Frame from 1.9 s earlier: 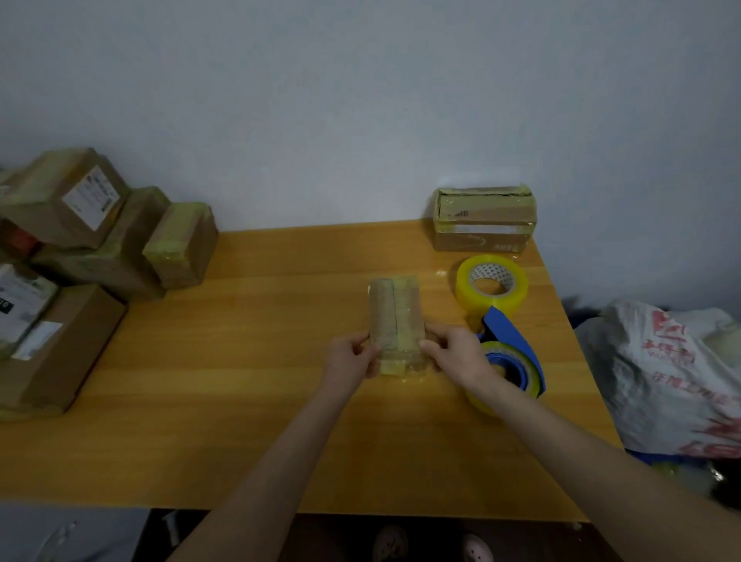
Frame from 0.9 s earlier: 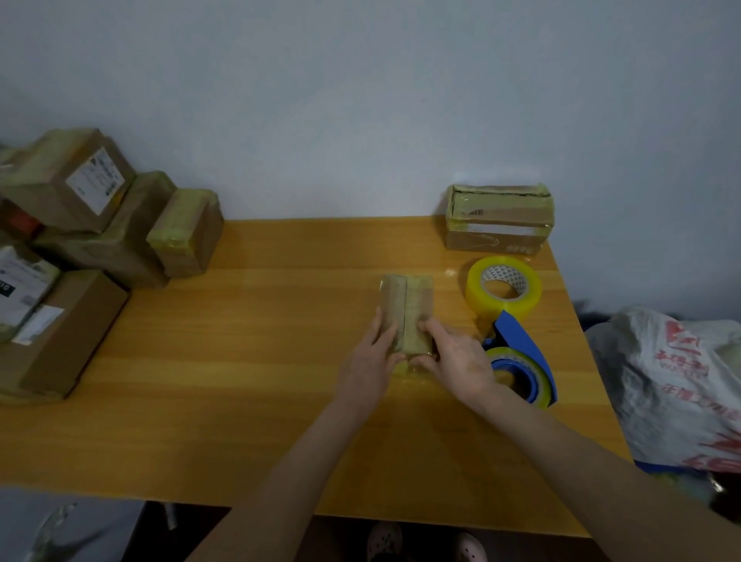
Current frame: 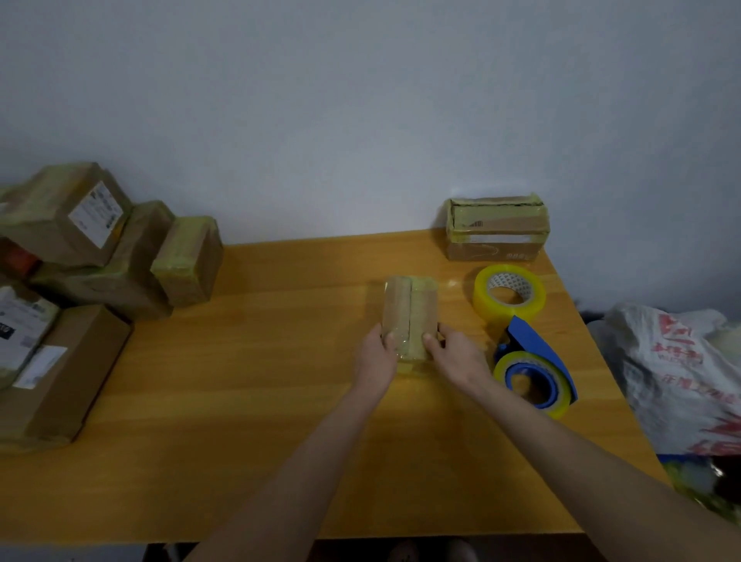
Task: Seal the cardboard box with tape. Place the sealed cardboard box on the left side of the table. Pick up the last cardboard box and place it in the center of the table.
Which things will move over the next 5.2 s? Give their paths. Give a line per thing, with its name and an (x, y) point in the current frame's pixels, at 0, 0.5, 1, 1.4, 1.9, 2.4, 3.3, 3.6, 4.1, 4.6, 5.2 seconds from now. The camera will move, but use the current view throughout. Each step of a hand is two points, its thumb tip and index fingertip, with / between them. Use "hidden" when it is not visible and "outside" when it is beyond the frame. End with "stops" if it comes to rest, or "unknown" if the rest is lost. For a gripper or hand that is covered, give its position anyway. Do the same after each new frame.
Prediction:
small taped cardboard box: (411, 322) (283, 299) (150, 326) (119, 336) (110, 344) stops
medium cardboard box with white side label: (497, 229) (497, 229) (497, 229) (497, 229) (497, 229) (497, 229) (485, 230) (452, 228) (401, 326) (412, 360) (409, 365)
blue tape dispenser with tape roll: (534, 371) (534, 371) (534, 371) (534, 371) (534, 371) (534, 371) (534, 371) (534, 371) (534, 371) (525, 376) (540, 347)
left hand: (387, 330)/(392, 330) (266, 317)/(255, 302) (115, 339)/(104, 323) (70, 349)/(68, 330) (197, 312)/(198, 286) (418, 294)/(411, 269) (471, 215)/(445, 217) (430, 205)/(404, 211) (377, 314)/(338, 312) (427, 378)/(402, 320) (414, 393)/(408, 341)
right hand: (423, 330)/(429, 329) (276, 328)/(296, 306) (111, 354)/(162, 328) (92, 363)/(131, 339) (212, 318)/(238, 289) (436, 291)/(449, 266) (515, 222)/(533, 227) (489, 216)/(505, 228) (437, 319)/(466, 300) (517, 358)/(550, 334) (554, 356)/(558, 340)

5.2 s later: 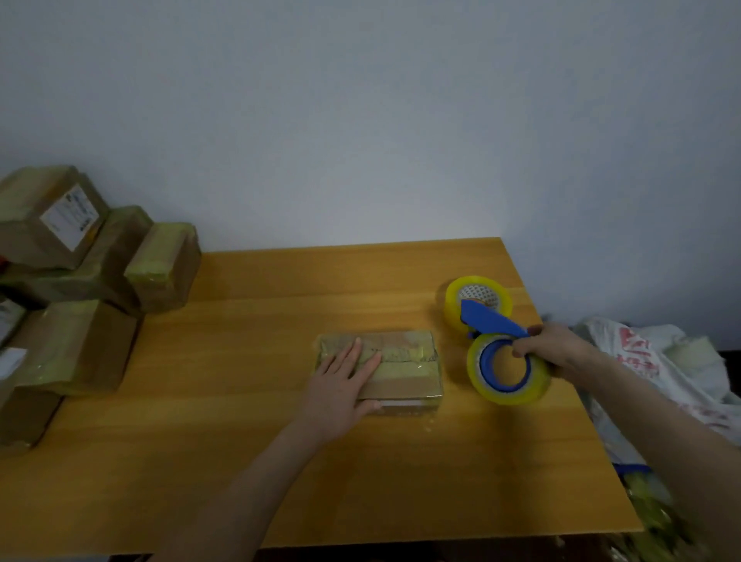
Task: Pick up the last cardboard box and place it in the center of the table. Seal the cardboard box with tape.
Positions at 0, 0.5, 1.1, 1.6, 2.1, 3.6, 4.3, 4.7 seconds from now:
medium cardboard box with white side label: (379, 371) (385, 378) (385, 378) (385, 378) (385, 378) (379, 380) (375, 379) (357, 373)
blue tape dispenser with tape roll: (505, 355) (411, 326) (401, 332) (427, 331) (420, 341) (399, 347) (493, 363) (464, 369)
left hand: (382, 398)/(377, 347) (317, 328)/(333, 331) (335, 322)/(334, 335) (301, 345)/(300, 357) (319, 354)/(319, 366) (339, 401)/(339, 353) (328, 397)/(341, 349) (309, 390)/(320, 341)
right hand: (515, 362)/(521, 347) (412, 349)/(410, 316) (407, 352)/(386, 307) (428, 347)/(404, 305) (413, 354)/(400, 312) (392, 357)/(387, 327) (501, 379)/(477, 346) (475, 389)/(454, 345)

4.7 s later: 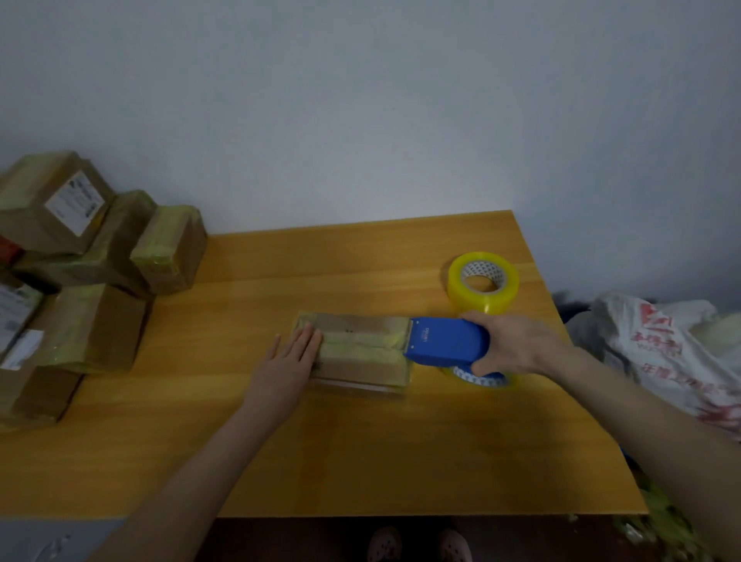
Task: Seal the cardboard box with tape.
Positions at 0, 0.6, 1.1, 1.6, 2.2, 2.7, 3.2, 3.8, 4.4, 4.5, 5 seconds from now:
medium cardboard box with white side label: (353, 353) (328, 348) (328, 347) (327, 345) (373, 307) stops
blue tape dispenser with tape roll: (464, 349) (453, 361) (450, 370) (448, 347) (465, 318) (463, 308) (447, 322) (440, 321) (468, 332) (466, 334) (454, 341)
left hand: (306, 369)/(316, 322) (383, 390)/(371, 331) (384, 391)/(382, 337) (393, 376)/(382, 337) (366, 347)/(404, 314) (401, 267)/(412, 292) (379, 297)/(397, 306) (334, 319)/(333, 330) (325, 343)/(325, 355) (327, 345)/(327, 360) (337, 354)/(323, 347)
right hand: (471, 369)/(452, 325) (463, 384)/(437, 332) (441, 391)/(431, 356) (430, 354)/(430, 332) (459, 335)/(463, 302) (471, 342)/(455, 288) (458, 355)/(438, 303) (447, 342)/(423, 292) (472, 346)/(451, 309) (471, 350)/(449, 317) (459, 360)/(439, 323)

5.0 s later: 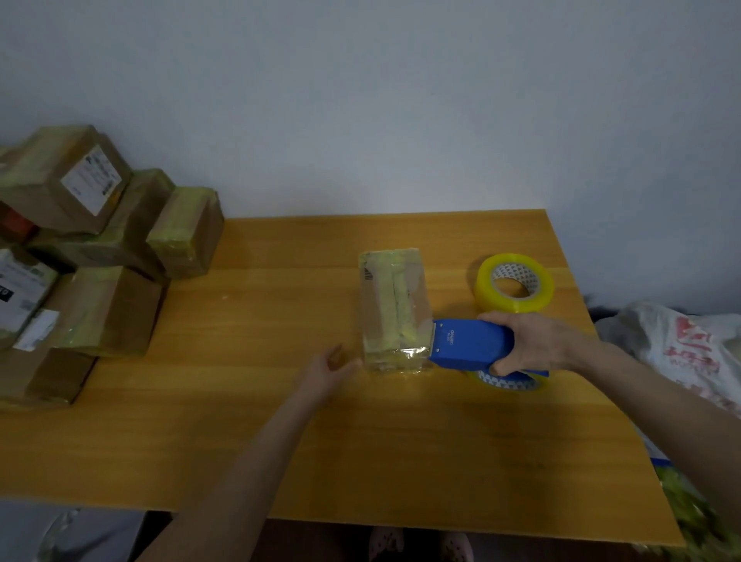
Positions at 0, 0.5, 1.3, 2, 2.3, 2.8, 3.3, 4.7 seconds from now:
medium cardboard box with white side label: (395, 309) (380, 309) (381, 308) (381, 310) (381, 311) (380, 308) (379, 305) (354, 304)
blue tape dispenser with tape roll: (487, 351) (469, 360) (471, 356) (504, 360) (489, 375) stops
left hand: (358, 354)/(343, 344) (385, 360)/(404, 326) (390, 363)/(408, 329) (395, 361)/(399, 321) (347, 332)/(337, 309) (351, 338)/(353, 334) (360, 352)/(343, 333) (322, 320)/(343, 308)
right hand: (490, 371)/(469, 329) (463, 383)/(454, 329) (456, 368)/(449, 338) (482, 333)/(497, 346) (490, 346)/(501, 367) (398, 337)/(411, 319) (397, 355)/(417, 332) (419, 298)/(444, 261)

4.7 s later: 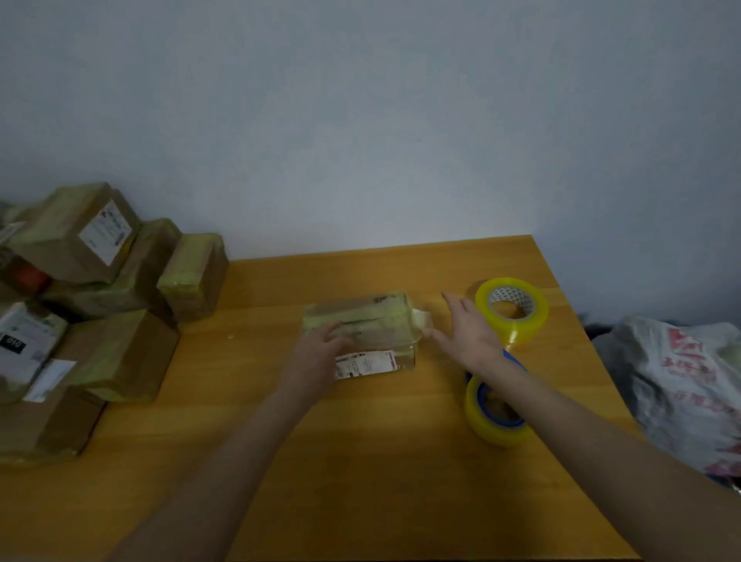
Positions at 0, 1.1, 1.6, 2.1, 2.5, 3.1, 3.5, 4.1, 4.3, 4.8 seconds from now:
medium cardboard box with white side label: (361, 335) (393, 348) stops
blue tape dispenser with tape roll: (498, 401) (503, 392) (503, 403) (494, 355) (488, 358) (485, 364) (488, 367) (488, 382) (483, 385) (482, 391)
left hand: (331, 353)/(351, 340) (401, 395)/(408, 348) (394, 393)/(410, 349) (410, 299)/(425, 316) (431, 327)/(438, 337) (416, 338)/(422, 352) (352, 364)/(354, 372) (353, 384)/(353, 397) (349, 380)/(355, 399) (347, 401)/(347, 399)
right hand: (423, 325)/(443, 288) (494, 391)/(519, 365) (508, 407)/(513, 394) (503, 388)/(488, 330) (506, 392)/(482, 336) (502, 403)/(480, 337) (506, 388)/(477, 337) (505, 406)/(472, 360) (500, 408)/(466, 362) (495, 414)/(466, 369)

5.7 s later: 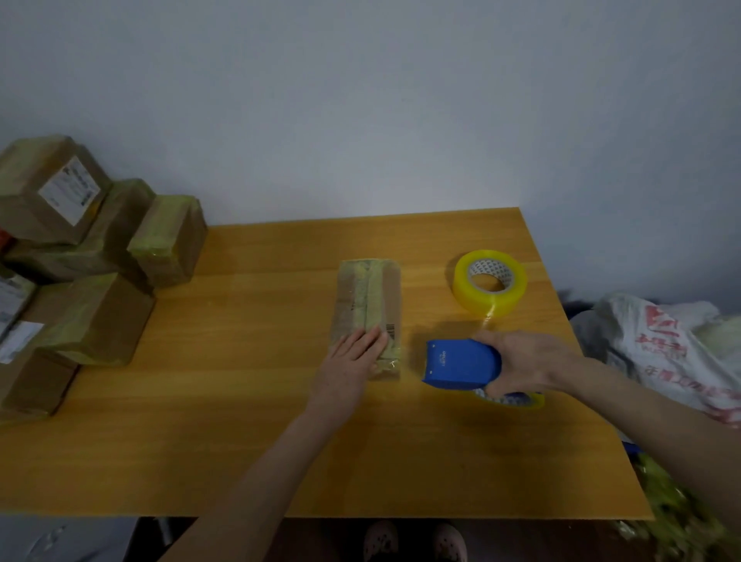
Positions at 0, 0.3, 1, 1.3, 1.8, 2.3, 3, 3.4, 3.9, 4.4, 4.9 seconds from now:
medium cardboard box with white side label: (367, 317) (367, 317) (366, 318) (363, 319) (365, 318) (364, 315) (360, 307) (361, 308) (364, 309) (278, 261) (207, 235)
blue tape dispenser with tape roll: (480, 371) (459, 365) (460, 352) (468, 354) (478, 350) stops
left hand: (372, 354)/(384, 324) (372, 357)/(384, 325) (374, 356)/(379, 324) (324, 342)/(314, 325) (338, 362)/(340, 342) (355, 375)/(329, 342) (363, 335)/(326, 309) (362, 335)/(325, 309) (346, 318)/(320, 313) (244, 284)/(248, 278) (178, 254)/(184, 245)
right hand: (484, 392)/(469, 352) (449, 382)/(440, 350) (458, 338)/(456, 351) (445, 325)/(459, 309) (380, 362)/(393, 327) (372, 371)/(402, 331) (371, 332)/(397, 314) (371, 333)/(396, 323) (376, 318)/(410, 308) (287, 286)/(314, 257) (215, 261)/(238, 245)

